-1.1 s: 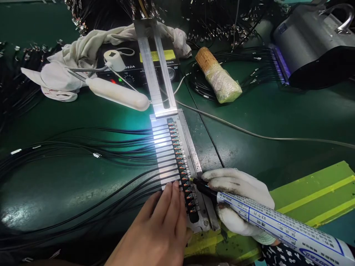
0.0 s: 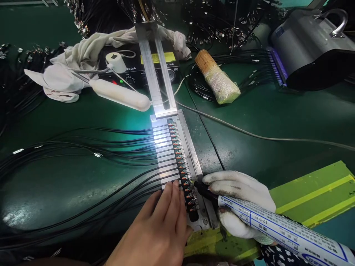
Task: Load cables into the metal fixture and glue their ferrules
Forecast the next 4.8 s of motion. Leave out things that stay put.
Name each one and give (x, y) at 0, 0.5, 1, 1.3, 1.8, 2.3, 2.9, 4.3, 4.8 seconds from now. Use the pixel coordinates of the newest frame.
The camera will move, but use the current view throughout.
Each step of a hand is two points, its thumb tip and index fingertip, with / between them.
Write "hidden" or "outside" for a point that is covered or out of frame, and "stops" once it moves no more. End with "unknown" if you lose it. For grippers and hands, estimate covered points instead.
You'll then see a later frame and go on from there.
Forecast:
glue dispenser syringe with blue-and-white label: (268, 223) (269, 226) (273, 234) (270, 230) (274, 235) (273, 233) (271, 229) (286, 255) (275, 248)
left hand: (186, 223)/(187, 197) (188, 224)/(187, 198) (190, 234)/(189, 203) (190, 229)/(188, 203) (189, 234)/(188, 203) (187, 227)/(188, 202) (186, 232)/(188, 206) (189, 239)/(190, 210) (190, 244)/(193, 216)
right hand: (218, 213)/(211, 191) (218, 213)/(211, 192) (220, 216)/(214, 198) (217, 212)/(211, 195) (221, 217)/(213, 200) (220, 216)/(212, 198) (219, 214)/(212, 196) (233, 231)/(223, 212) (222, 226)/(214, 205)

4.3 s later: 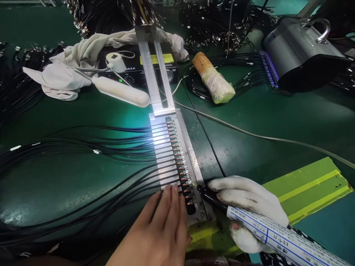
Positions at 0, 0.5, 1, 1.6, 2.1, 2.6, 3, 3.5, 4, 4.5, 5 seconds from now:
glue dispenser syringe with blue-and-white label: (273, 234) (264, 230) (266, 232) (266, 232) (264, 229) (269, 232) (272, 245) (270, 240) (272, 244) (271, 243) (268, 239)
left hand: (186, 230)/(187, 203) (187, 233)/(190, 209) (191, 236)/(189, 207) (194, 238)/(189, 207) (193, 235)/(189, 205) (191, 237)/(190, 207) (189, 250)/(191, 217) (195, 245)/(191, 212) (193, 246)/(192, 212) (193, 245)/(192, 213) (188, 244)/(192, 213)
right hand: (227, 217)/(217, 200) (216, 214)/(209, 196) (219, 215)/(211, 200) (221, 214)/(212, 200) (218, 212)/(211, 198) (221, 216)/(214, 198) (223, 226)/(215, 208) (221, 223)/(213, 204) (225, 224)/(215, 209) (223, 222)/(214, 207) (220, 220)/(212, 204)

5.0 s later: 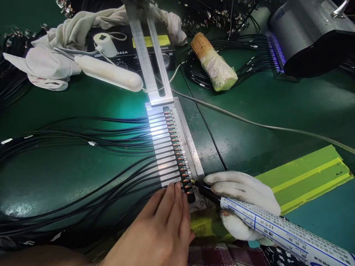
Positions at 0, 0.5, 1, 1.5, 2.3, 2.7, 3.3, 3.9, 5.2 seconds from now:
glue dispenser syringe with blue-and-white label: (270, 226) (288, 247) (278, 242) (283, 245) (285, 247) (279, 240) (278, 238) (282, 244) (285, 252)
left hand: (188, 231)/(192, 202) (189, 237)/(192, 206) (193, 239)/(192, 207) (194, 240)/(194, 207) (199, 237)/(191, 207) (197, 237)/(192, 206) (197, 238)/(193, 207) (197, 233)/(191, 206) (198, 246)/(195, 215)
right hand: (220, 208)/(212, 192) (235, 226)/(224, 204) (227, 218)/(216, 203) (227, 223)/(218, 206) (231, 223)/(221, 208) (226, 220)/(219, 203) (225, 218)/(217, 201) (228, 223)/(220, 207) (232, 227)/(221, 211)

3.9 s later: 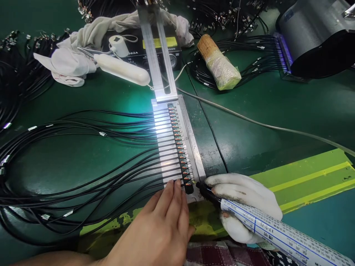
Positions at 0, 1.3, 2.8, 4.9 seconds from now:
glue dispenser syringe with blue-and-white label: (270, 230) (273, 237) (275, 239) (321, 137)
left hand: (192, 220)/(189, 196) (192, 230)/(191, 204) (191, 224)/(190, 201) (184, 171)/(188, 160)
right hand: (222, 210)/(214, 195) (225, 215)/(215, 199) (227, 214)/(217, 201) (323, 117)/(277, 121)

